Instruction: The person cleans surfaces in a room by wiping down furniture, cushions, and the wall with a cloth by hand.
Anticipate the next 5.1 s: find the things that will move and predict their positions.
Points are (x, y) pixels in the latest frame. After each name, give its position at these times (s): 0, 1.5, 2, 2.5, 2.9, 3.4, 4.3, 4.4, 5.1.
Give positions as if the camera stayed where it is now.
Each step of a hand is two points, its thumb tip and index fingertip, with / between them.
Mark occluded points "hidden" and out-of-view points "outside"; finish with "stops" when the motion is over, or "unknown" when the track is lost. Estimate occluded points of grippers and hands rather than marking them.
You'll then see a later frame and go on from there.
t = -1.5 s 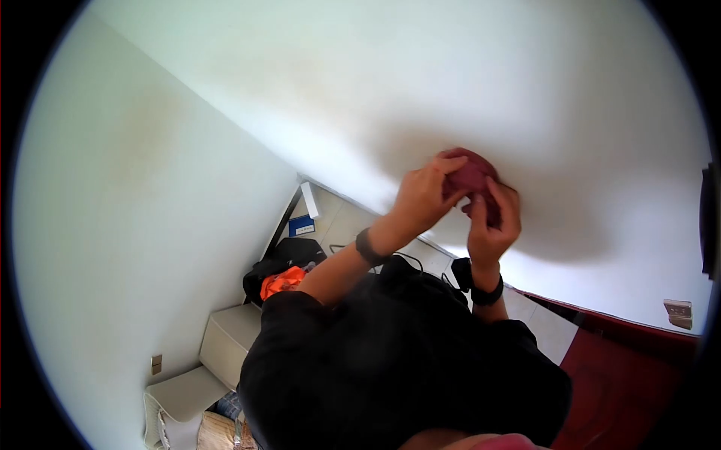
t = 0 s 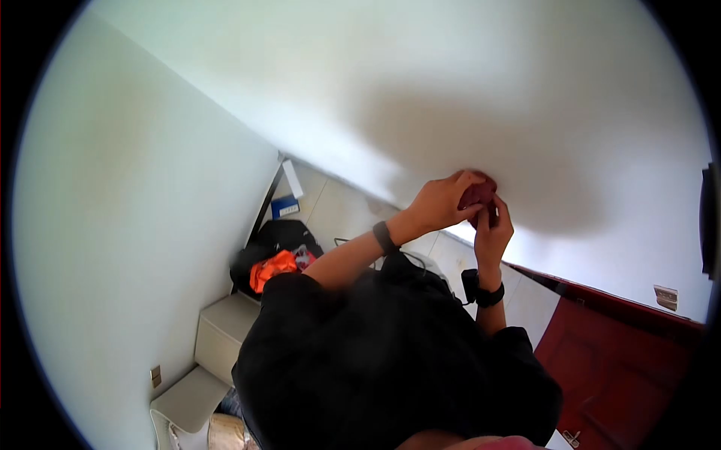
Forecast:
maroon cleaning cloth: (479, 195) (585, 353) (539, 244) (492, 229) (478, 226) (475, 224) (486, 227) (500, 232) (467, 223)
left hand: (479, 208)/(479, 182) (583, 366)/(587, 364) (533, 255)/(536, 240) (486, 233)/(486, 224) (473, 227)/(475, 218) (471, 226)/(470, 216) (484, 229)/(484, 219) (497, 235)/(499, 226) (463, 225)/(465, 216)
right hand: (484, 207)/(489, 195) (535, 334)/(551, 322) (531, 253)/(542, 245) (489, 232)/(496, 230) (476, 230)/(482, 230) (474, 231)/(479, 227) (486, 232)/(491, 228) (498, 237)/(503, 234) (464, 227)/(468, 226)

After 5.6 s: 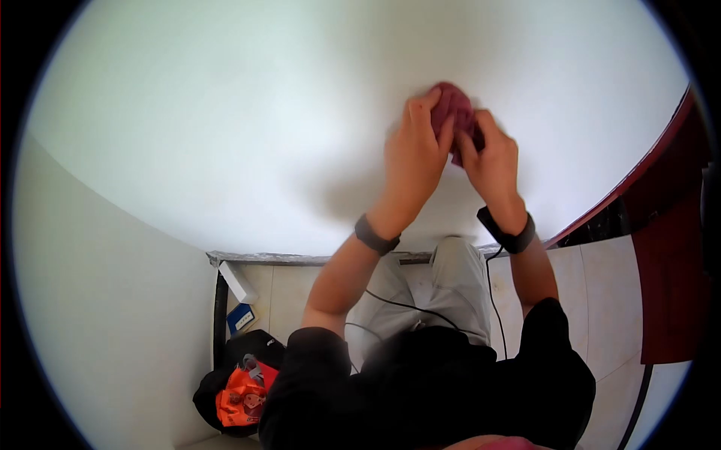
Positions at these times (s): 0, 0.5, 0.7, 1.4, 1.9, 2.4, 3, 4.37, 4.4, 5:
maroon cleaning cloth: (452, 114) (448, 169) (456, 181) (473, 171) (400, 181) (504, 179) (467, 190) (524, 153) (531, 148) (487, 201)
left hand: (449, 119)/(432, 94) (443, 181)/(428, 160) (453, 192)/(440, 170) (473, 184)/(458, 161) (401, 190)/(386, 181) (505, 186)/(490, 172) (465, 198)/(449, 184) (521, 166)/(511, 144) (529, 162)/(519, 140) (482, 208)/(476, 193)
right hand: (461, 128)/(467, 119) (452, 178)/(455, 173) (460, 189)/(462, 183) (475, 179)/(482, 170) (408, 190)/(414, 181) (503, 187)/(510, 181) (468, 194)/(475, 188) (522, 159)/(530, 155) (530, 154)/(537, 151) (483, 207)/(491, 202)

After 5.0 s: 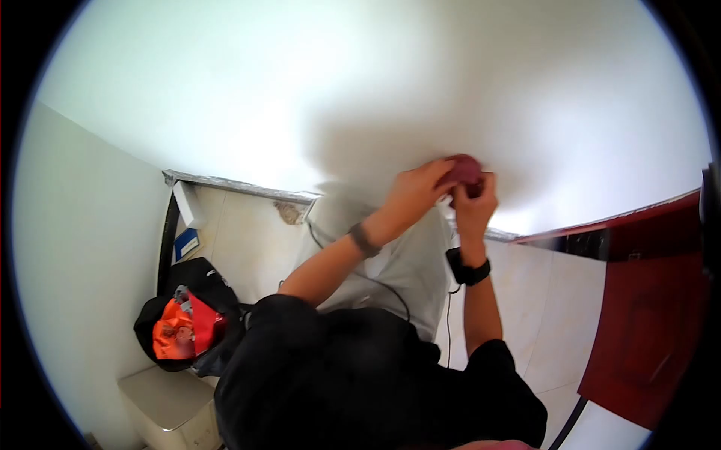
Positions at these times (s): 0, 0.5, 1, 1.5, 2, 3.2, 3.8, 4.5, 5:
maroon cleaning cloth: (463, 174) (536, 143) (494, 159) (380, 57) (391, 97) hidden hidden hidden hidden
left hand: (453, 181)/(451, 160) (515, 152)/(530, 127) (475, 168)/(487, 152) (361, 82)/(351, 48) (368, 114)/(362, 81) unknown
right hand: (456, 179)/(468, 176) (520, 146)/(534, 148) (488, 166)/(496, 156) (393, 74)/(411, 50) (401, 118)/(415, 99) unknown

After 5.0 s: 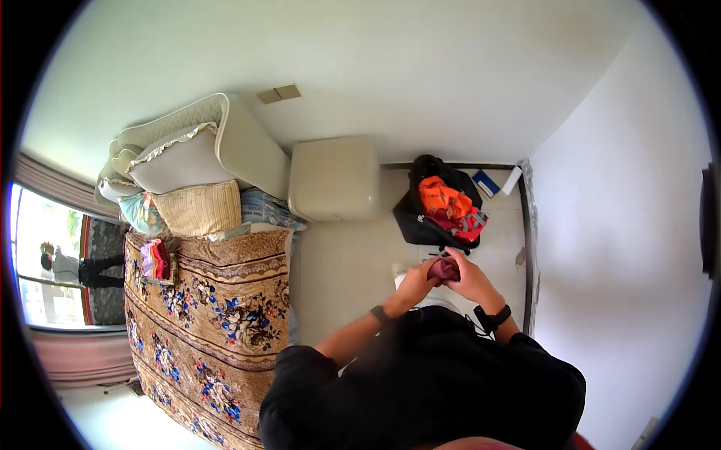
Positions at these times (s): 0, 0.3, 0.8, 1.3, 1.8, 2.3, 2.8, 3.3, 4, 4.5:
maroon cleaning cloth: (444, 270) (405, 214) (370, 178) (352, 183) (367, 189) (367, 164) (368, 185) (369, 196) (370, 193) (354, 195)
left hand: (438, 282)/(441, 257) (402, 222)/(400, 204) (371, 188)/(370, 174) (353, 194)/(353, 181) (369, 194)/(363, 189) (369, 166)/(365, 162) (369, 191)/(363, 185) (368, 200)/(363, 196) (370, 196)/(365, 192) (355, 199)/(349, 195)
right hand: (445, 283)/(447, 250) (410, 219)/(402, 195) (380, 177)/(369, 161) (351, 186)/(354, 169) (371, 191)/(372, 179) (372, 171)/(372, 157) (372, 186)/(371, 177) (370, 200)/(371, 191) (373, 195)/(371, 188) (355, 198)/(356, 189)

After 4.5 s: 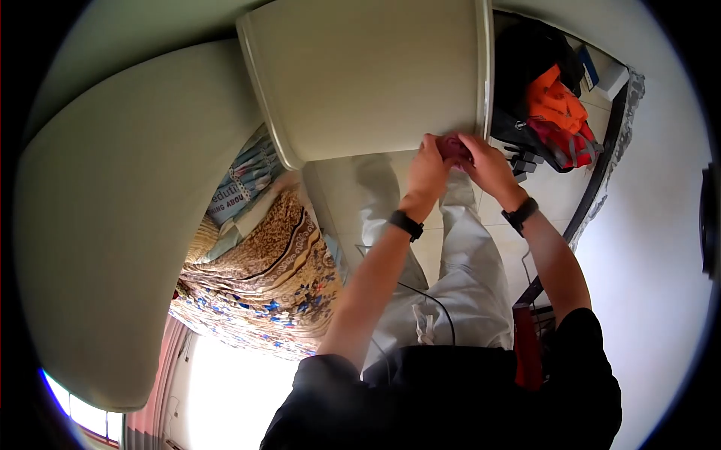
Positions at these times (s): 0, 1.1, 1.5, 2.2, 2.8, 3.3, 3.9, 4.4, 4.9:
maroon cleaning cloth: (453, 148) (417, 146) (359, 144) (440, 76) (396, 81) (435, 59) (303, 91) (404, 49) (385, 103)
left hand: (455, 157)/(437, 140) (413, 155)/(397, 140) (362, 150)/(345, 140) (439, 84)/(424, 67) (402, 87)/(384, 78) (441, 67)/(422, 55) (308, 94)/(294, 77) (400, 46)/(388, 23) (382, 108)/(371, 83)
right hand: (460, 160)/(458, 135) (418, 157)/(423, 118) (369, 150)/(364, 112) (448, 88)/(449, 54) (414, 91)/(407, 56) (447, 72)/(448, 37) (322, 97)/(310, 69) (412, 57)/(411, 27) (388, 115)/(388, 83)

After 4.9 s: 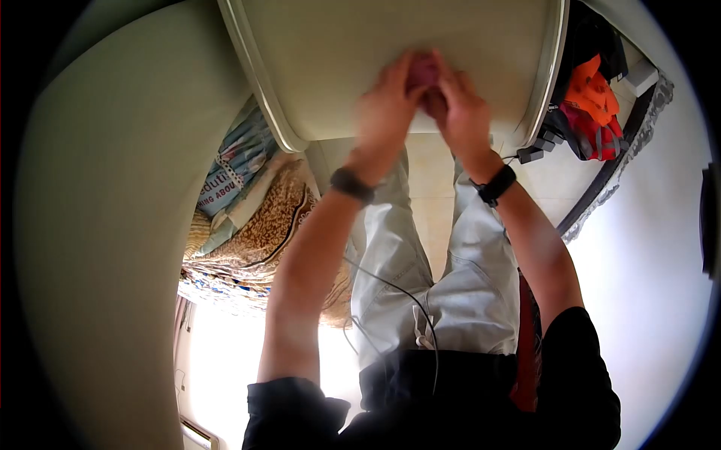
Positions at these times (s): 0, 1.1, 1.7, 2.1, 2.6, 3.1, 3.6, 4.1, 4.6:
maroon cleaning cloth: (425, 78) (416, 123) (383, 82) (355, 53) (353, 152) outside outside hidden hidden
left hand: (420, 84)/(408, 48) (405, 128)/(399, 94) outside (348, 59)/(329, 30) (349, 164)/(332, 134) outside unknown
right hand: (426, 92)/(433, 52) (423, 132)/(412, 97) outside (365, 63)/(343, 30) (365, 166)/(340, 134) outside unknown

